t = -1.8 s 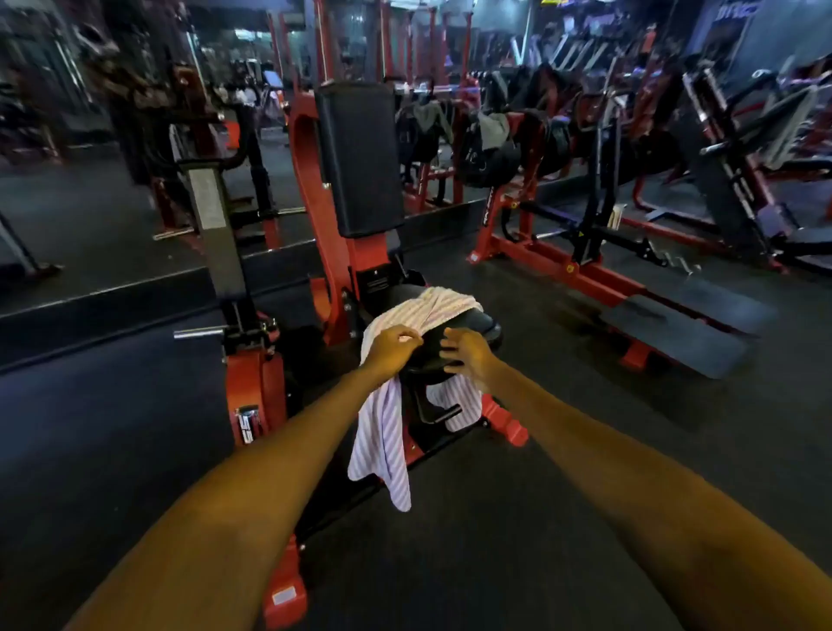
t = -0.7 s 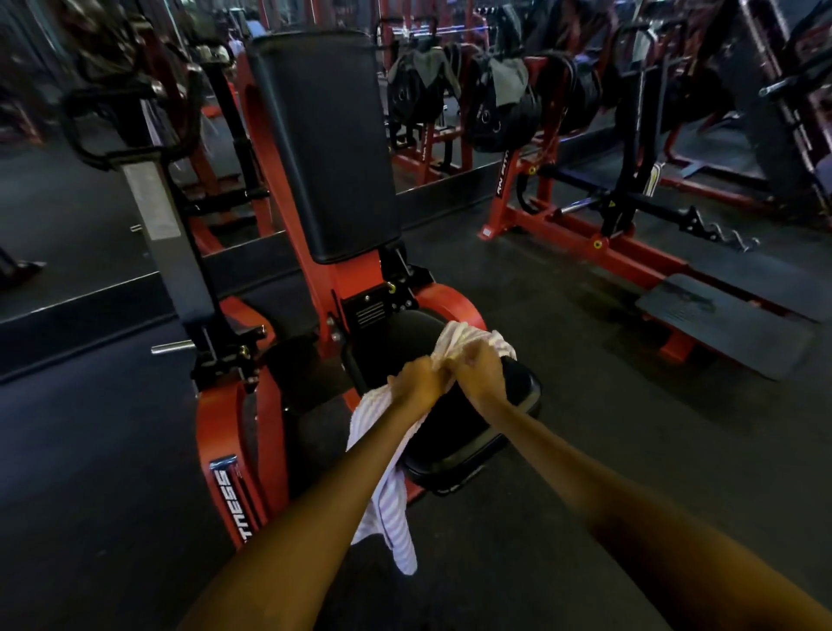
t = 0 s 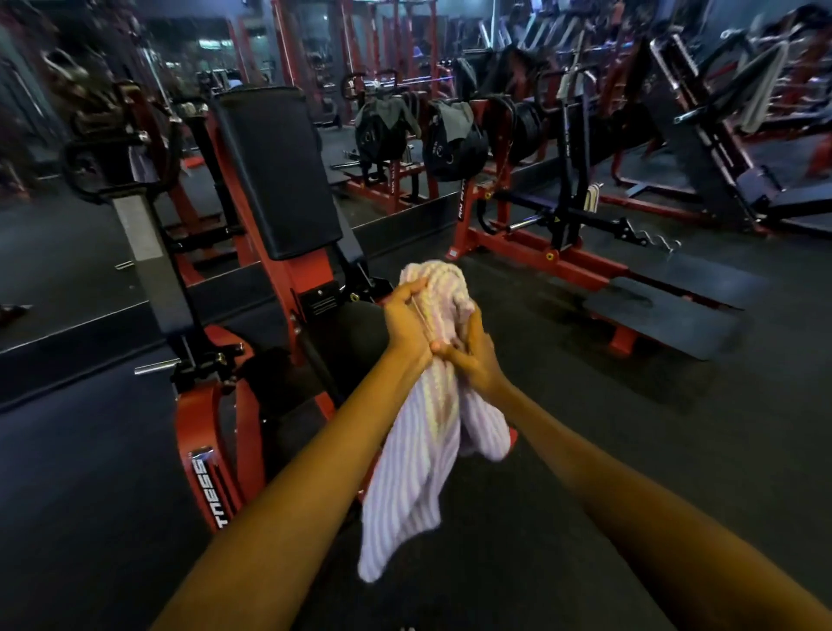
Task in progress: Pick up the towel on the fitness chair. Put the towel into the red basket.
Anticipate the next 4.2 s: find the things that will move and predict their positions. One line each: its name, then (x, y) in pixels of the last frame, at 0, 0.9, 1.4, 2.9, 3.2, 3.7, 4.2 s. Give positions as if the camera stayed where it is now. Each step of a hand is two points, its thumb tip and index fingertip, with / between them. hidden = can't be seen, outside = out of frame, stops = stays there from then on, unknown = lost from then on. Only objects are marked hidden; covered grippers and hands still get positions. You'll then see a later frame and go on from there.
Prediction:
lavender and white striped towel: (426, 397) (628, 375) outside outside hidden hidden hidden
left hand: (428, 285)/(443, 282) (653, 336)/(624, 336) outside unknown
right hand: (421, 343)/(446, 292) (672, 277)/(669, 288) outside unknown

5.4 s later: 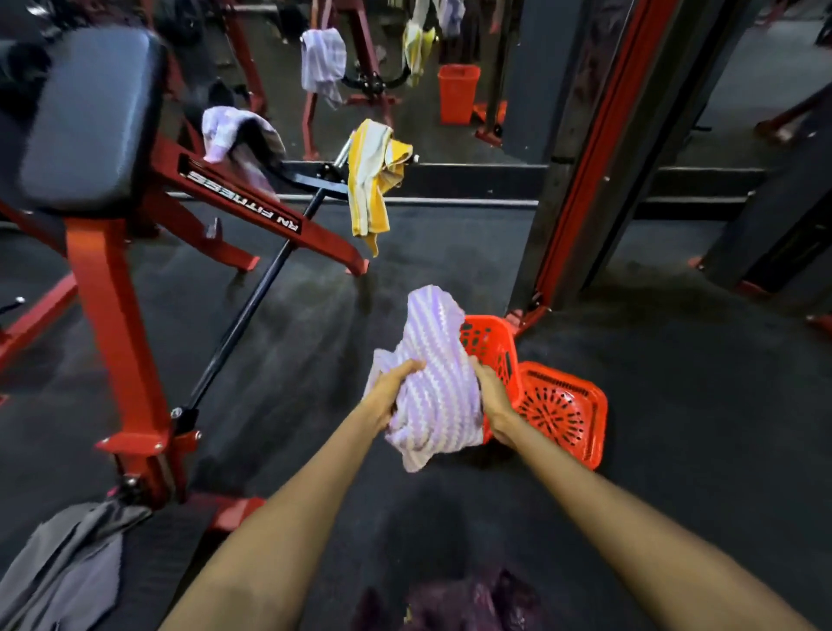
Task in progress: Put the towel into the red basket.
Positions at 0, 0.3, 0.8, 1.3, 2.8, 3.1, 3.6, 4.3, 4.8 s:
lavender and white striped towel: (432, 380) (454, 288) (455, 264) (449, 313) (440, 290) hidden hidden hidden hidden
left hand: (428, 371)/(424, 381) (439, 317)/(446, 320) (448, 292)/(441, 304) (442, 340)/(438, 338) (273, 159)/(244, 165) (165, 261)/(119, 281) outside unknown
right hand: (463, 361)/(452, 370) (484, 336)/(467, 342) (483, 303)/(479, 297) (462, 314)/(461, 330) (292, 132)/(297, 163) (197, 224)/(195, 242) outside unknown

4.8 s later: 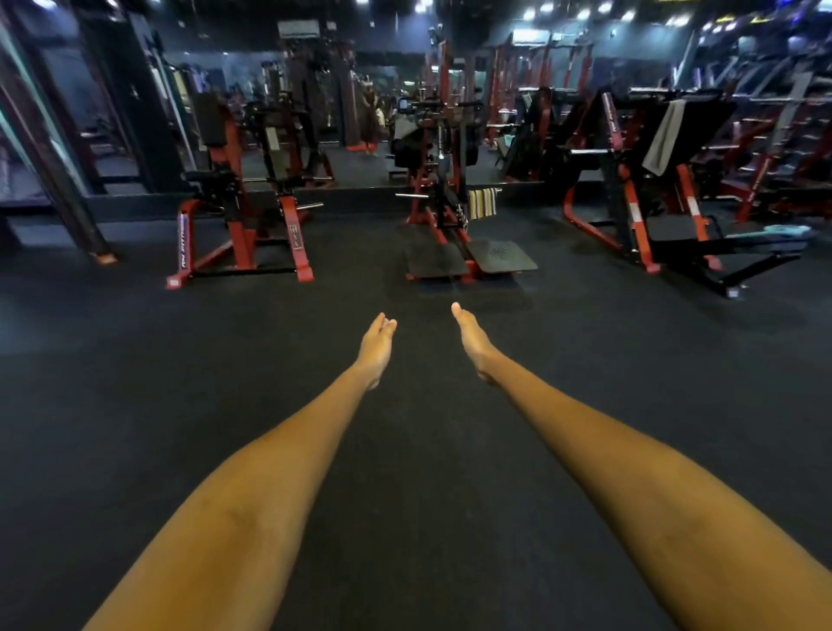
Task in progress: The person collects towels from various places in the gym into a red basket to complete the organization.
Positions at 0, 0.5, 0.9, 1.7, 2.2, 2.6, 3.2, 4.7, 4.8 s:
left hand: (393, 321)/(383, 314) (378, 237)/(369, 237) (365, 190)/(358, 194) (337, 161)/(332, 164) (336, 148)/(333, 151) (337, 144)/(333, 147) (339, 135)/(336, 138) (376, 119)/(376, 120) (381, 119)/(381, 121)
right hand: (454, 304)/(463, 310) (410, 225)/(423, 228) (385, 186)/(395, 192) (351, 155)/(355, 161) (349, 148)/(353, 154) (355, 141)/(359, 147) (350, 134)/(353, 140) (380, 117)/(383, 121) (384, 118)/(387, 121)

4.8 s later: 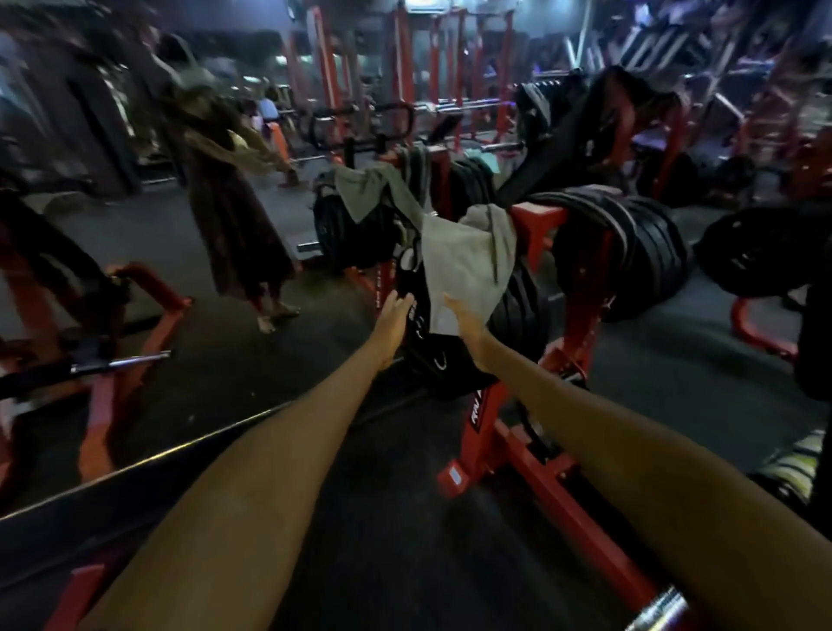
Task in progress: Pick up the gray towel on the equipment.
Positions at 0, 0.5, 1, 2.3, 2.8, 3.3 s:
gray towel with black trim: (465, 267) (463, 273) (467, 283) (464, 295) (464, 295) (487, 313)
left hand: (411, 296)/(396, 292) (440, 233)/(425, 229) (459, 246)/(443, 231) (451, 253)/(447, 249) unknown
right hand: (446, 297)/(448, 301) (473, 236)/(474, 239) (496, 246)/(511, 245) (469, 242)/(504, 238) (478, 247)/(474, 252) (519, 256)/(513, 271)

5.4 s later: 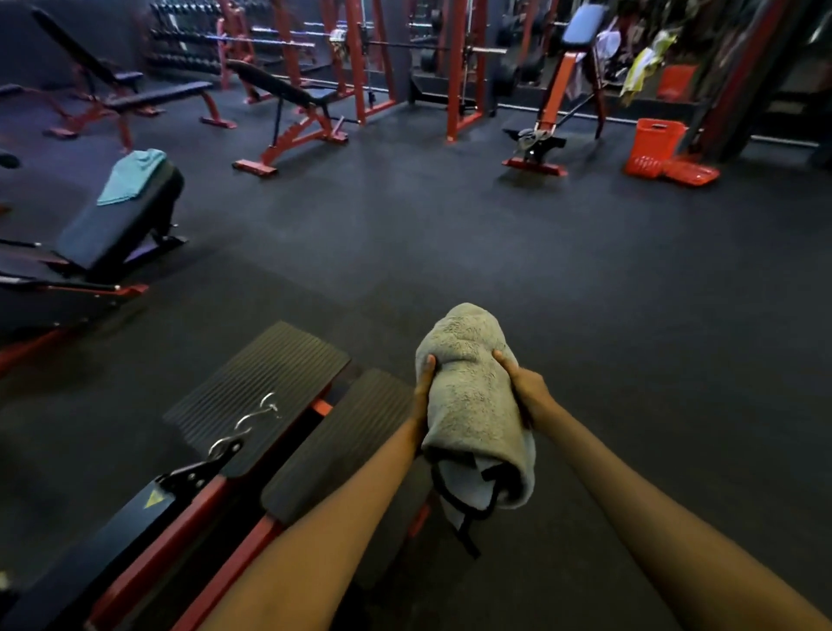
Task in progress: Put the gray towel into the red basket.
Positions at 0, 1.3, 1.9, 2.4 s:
gray towel with black trim: (473, 410) (437, 192) (354, 159) (274, 159)
left hand: (437, 346)/(472, 372) (409, 172)/(420, 176) (331, 143)/(335, 154) (253, 151)/(255, 151)
right hand: (490, 341)/(486, 368) (430, 162)/(430, 176) (338, 137)/(337, 149) (255, 139)/(254, 155)

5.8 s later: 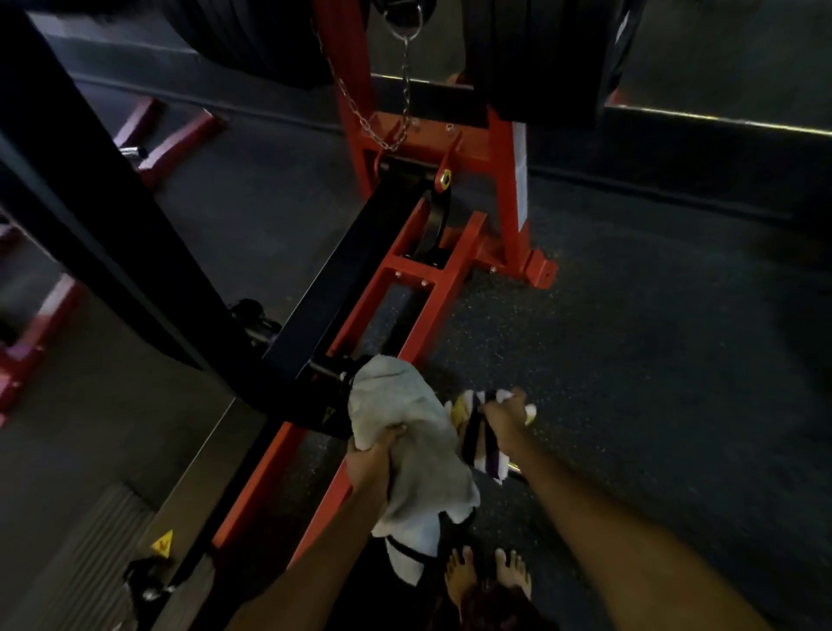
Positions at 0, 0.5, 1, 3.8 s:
yellow, purple and white striped towel: (489, 427) (495, 394) (409, 324) hidden
right hand: (485, 408)/(507, 397) (459, 409)/(469, 378) (349, 437)/(323, 386) unknown

